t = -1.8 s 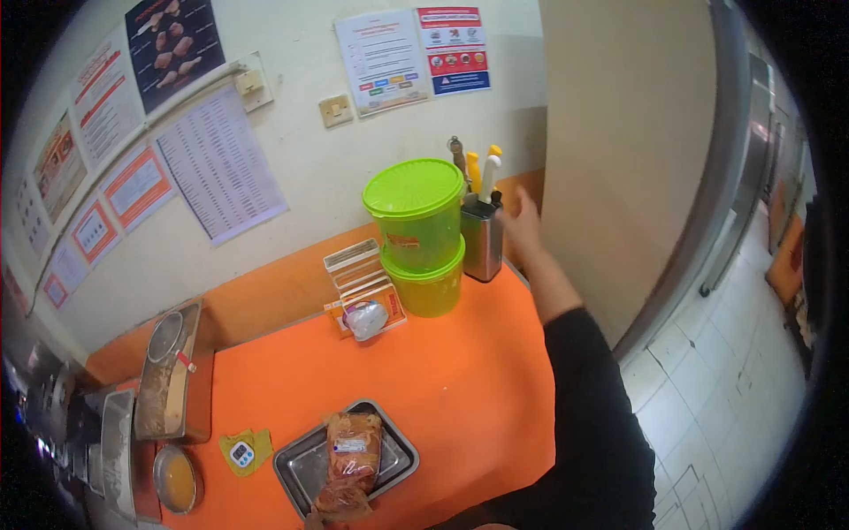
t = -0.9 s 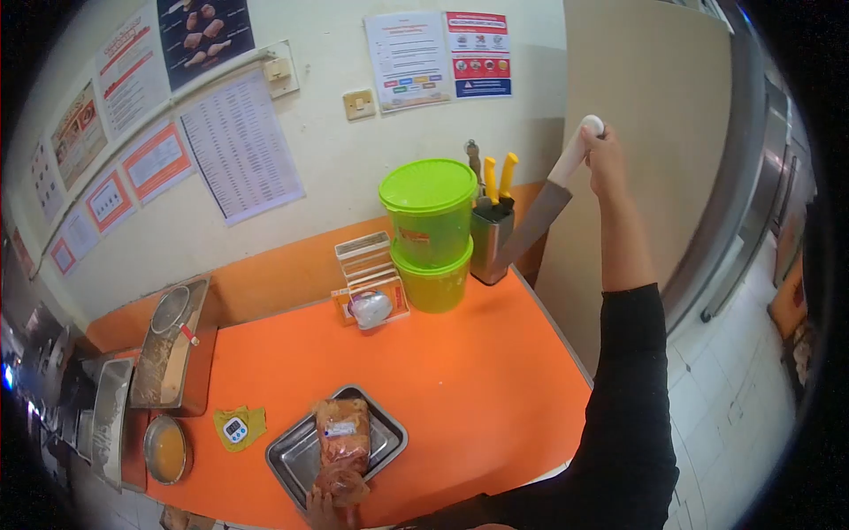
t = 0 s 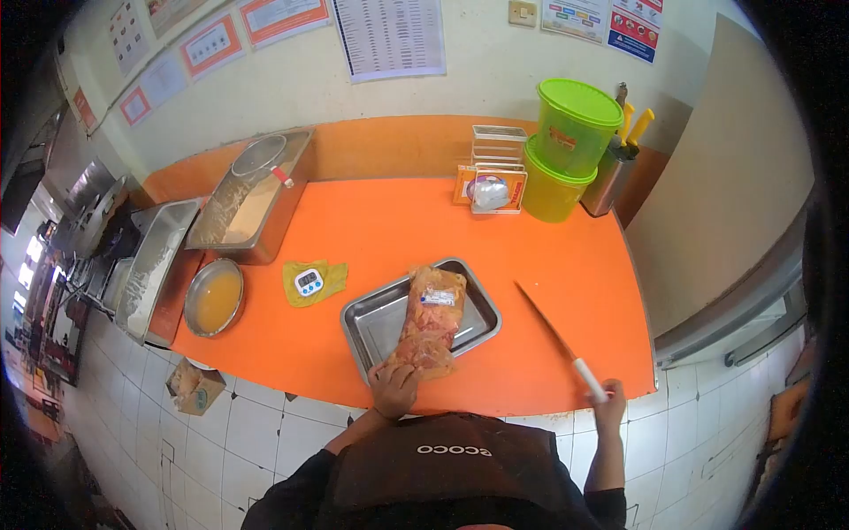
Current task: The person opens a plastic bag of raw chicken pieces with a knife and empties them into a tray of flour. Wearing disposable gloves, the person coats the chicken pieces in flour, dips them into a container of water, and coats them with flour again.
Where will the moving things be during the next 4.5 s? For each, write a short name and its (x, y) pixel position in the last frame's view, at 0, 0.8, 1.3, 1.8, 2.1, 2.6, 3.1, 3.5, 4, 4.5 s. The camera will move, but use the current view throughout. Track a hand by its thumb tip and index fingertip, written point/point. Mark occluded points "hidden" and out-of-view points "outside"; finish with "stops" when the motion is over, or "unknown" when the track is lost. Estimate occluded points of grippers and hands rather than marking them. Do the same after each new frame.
white-handled knife: (565, 347) (541, 346) (540, 344) (540, 344) (539, 345) (544, 346) (497, 364) (500, 354) (464, 333) (434, 319)
clear plastic chicken bag: (431, 319) (435, 323) (436, 326) (436, 327) (444, 318) (435, 320) (404, 331) (403, 356) (414, 353) (421, 336)
left hand: (415, 380)/(418, 371) (418, 381)/(418, 373) (420, 380)/(419, 379) (417, 383)/(420, 379) (419, 350)/(424, 344) (410, 248)/(410, 242) (375, 266)/(372, 268) (409, 289)/(405, 288) (412, 293)/(413, 290) (391, 281)/(387, 282)
right hand: (592, 395)/(604, 387) (559, 411)/(568, 397) (551, 408)/(566, 395) (560, 409)/(567, 394) (557, 409)/(567, 395) (556, 410)/(568, 396) (542, 430)/(553, 394) (562, 418)/(563, 387) (513, 397)/(520, 361) (487, 378)/(488, 337)

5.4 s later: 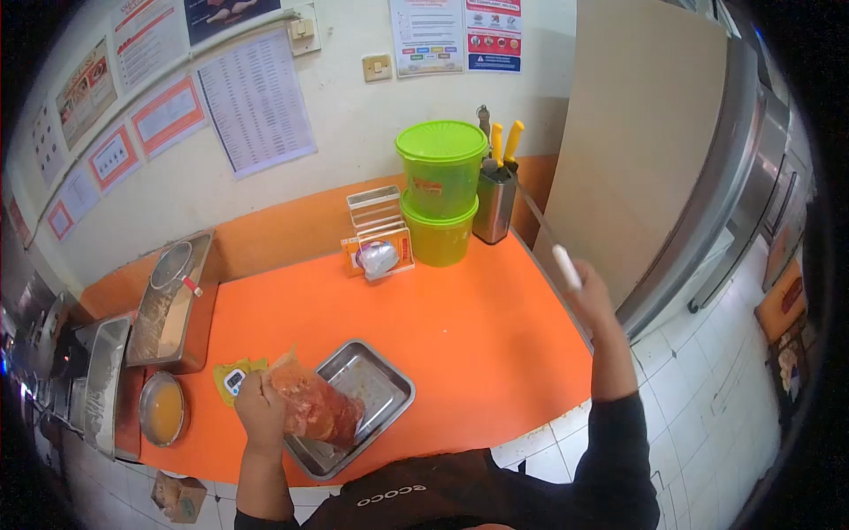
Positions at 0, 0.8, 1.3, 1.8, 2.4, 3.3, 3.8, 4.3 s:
white-handled knife: (549, 235) (509, 143) (484, 152) (484, 152) (484, 152) (484, 152) (484, 152) hidden
clear plastic chicken bag: (312, 404) (319, 398) (310, 401) (302, 419) (314, 411) (338, 425) (312, 449) (153, 488)
left hand: (265, 377)/(266, 386) (285, 393)/(285, 395) (274, 382)/(277, 386) (272, 375)/(271, 385) (286, 352)/(283, 362) (320, 374)/(299, 382) (285, 430)/(264, 431) (117, 463)/(99, 448)
right hand: (566, 288)/(574, 261) (523, 117)/(519, 107) (365, 338)/(358, 332) (294, 416)/(293, 408) (307, 434)/(311, 423) (387, 422)/(384, 411) (314, 400)/(312, 415) (176, 467)/(164, 476)

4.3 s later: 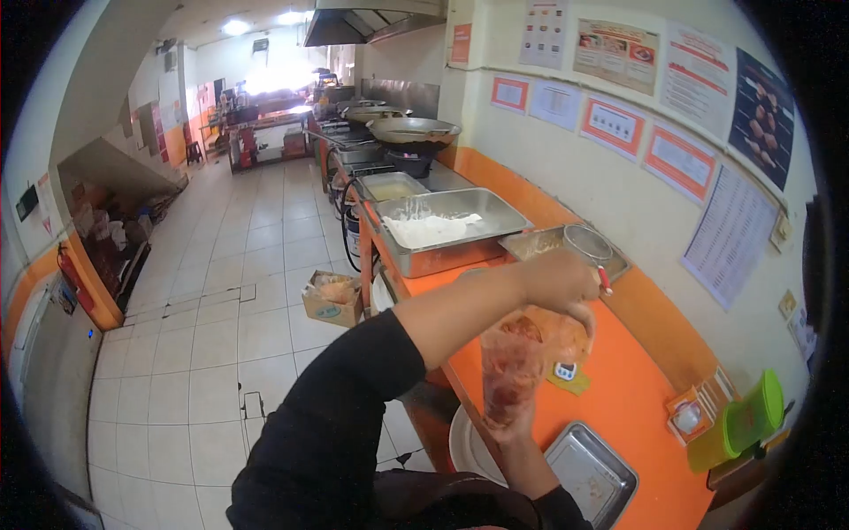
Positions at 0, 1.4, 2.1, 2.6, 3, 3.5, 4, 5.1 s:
clear plastic chicken bag: (519, 360) (428, 265) (436, 244) (456, 194) (449, 213) (450, 209) (451, 199) (319, 226)
left hand: (588, 337)/(569, 299) (407, 219)/(400, 218) (403, 229)/(402, 227) (411, 193)/(412, 191) (402, 209)/(404, 208) (403, 206)/(406, 202) (402, 190)/(403, 185) (270, 271)/(268, 258)
right hand: (535, 371)/(510, 358) (428, 226)/(435, 235) (430, 184)/(436, 197) (443, 122)/(452, 132) (444, 141)/(451, 150) (449, 135)/(452, 138) (457, 136)/(465, 142) (326, 194)/(330, 192)

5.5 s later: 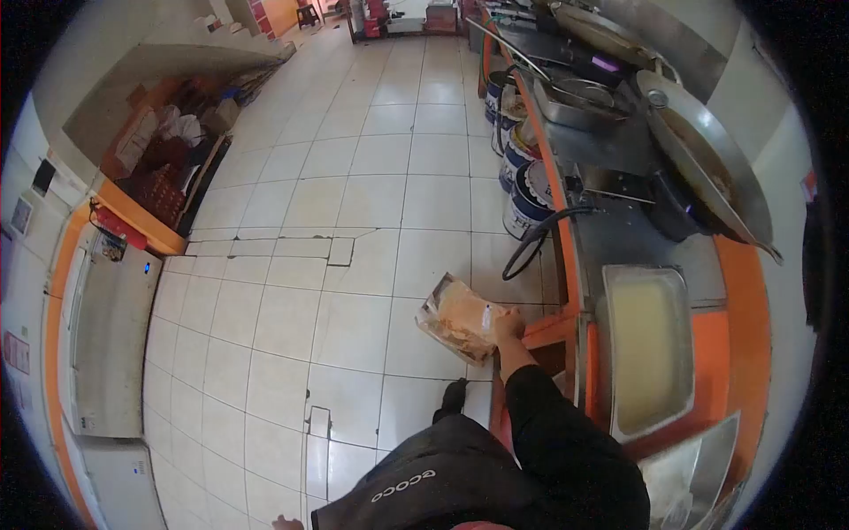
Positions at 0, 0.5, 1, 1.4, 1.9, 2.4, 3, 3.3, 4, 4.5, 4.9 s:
left hand: (298, 517)/(284, 513) (324, 501)/(311, 496) (312, 508)/(307, 503) (298, 492)/(294, 485) (386, 507)/(385, 497) outside outside outside unknown
right hand: (503, 313)/(507, 314) (498, 327)/(501, 333) (501, 353)/(476, 352) (508, 474)/(482, 478) unknown

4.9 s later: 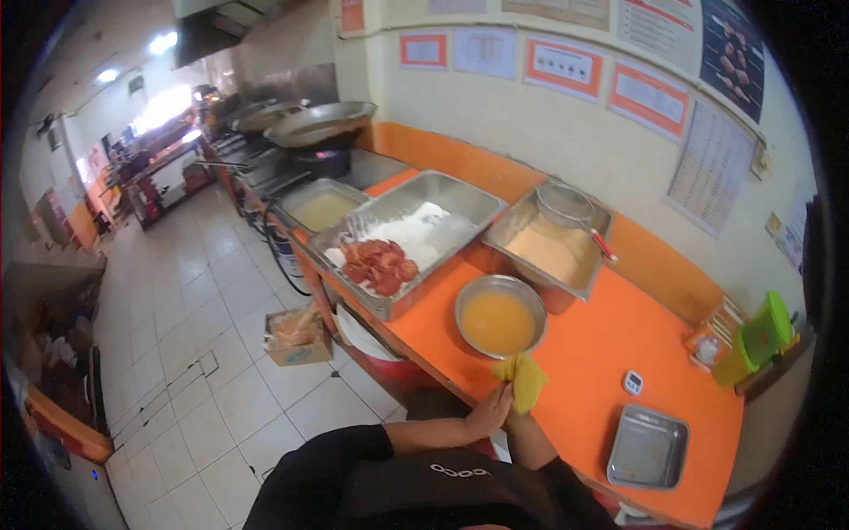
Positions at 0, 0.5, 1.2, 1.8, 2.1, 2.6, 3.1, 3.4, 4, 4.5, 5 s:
yellow cloth: (523, 379) (584, 385) (558, 386) stops
left hand: (512, 392)/(518, 383) (318, 405)/(309, 384) (287, 282)/(283, 262) (359, 201)/(359, 190) (390, 204)/(393, 200) (390, 226)/(394, 225) (389, 241)/(393, 240) (400, 244)/(403, 244) (432, 239)/(434, 231) (420, 172)/(422, 182) (396, 207)/(404, 213)
right hand: (515, 367)/(516, 354) (599, 357)/(604, 358) (446, 225)/(447, 226) (401, 166)/(391, 164) (401, 205)/(397, 199) (430, 208)/(413, 210) (428, 195)/(421, 208) (447, 216)/(449, 226) (448, 226)/(455, 238) (453, 232)/(462, 234) (396, 218)/(394, 220)

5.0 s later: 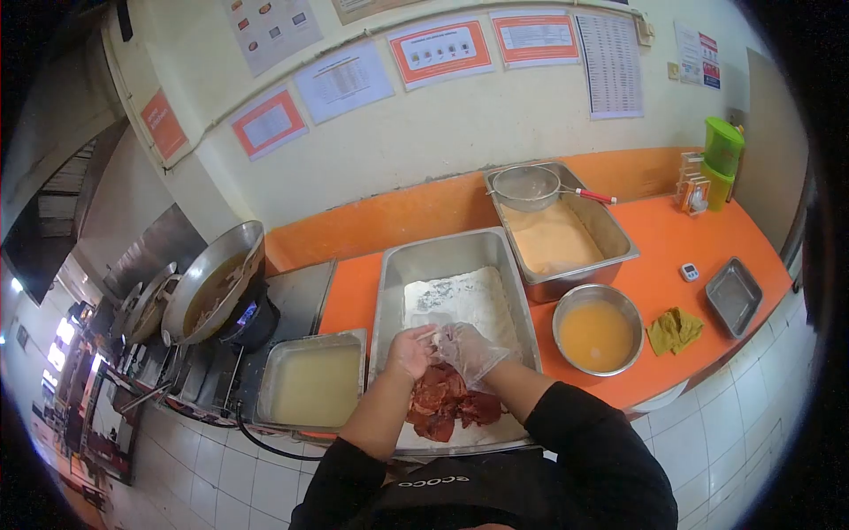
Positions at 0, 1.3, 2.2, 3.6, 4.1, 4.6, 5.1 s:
left hand: (424, 328)/(434, 326) (382, 321)/(426, 305) (380, 319)/(405, 312) (368, 313)/(393, 303) (416, 322)/(433, 328) (412, 318)/(441, 321) (408, 315)/(434, 326)
right hand: (436, 340)/(433, 343) (459, 309)/(455, 314) (472, 300)/(471, 302) (449, 318)/(447, 315) (422, 360)/(417, 360) (416, 371)/(415, 372) (409, 380)/(409, 382)

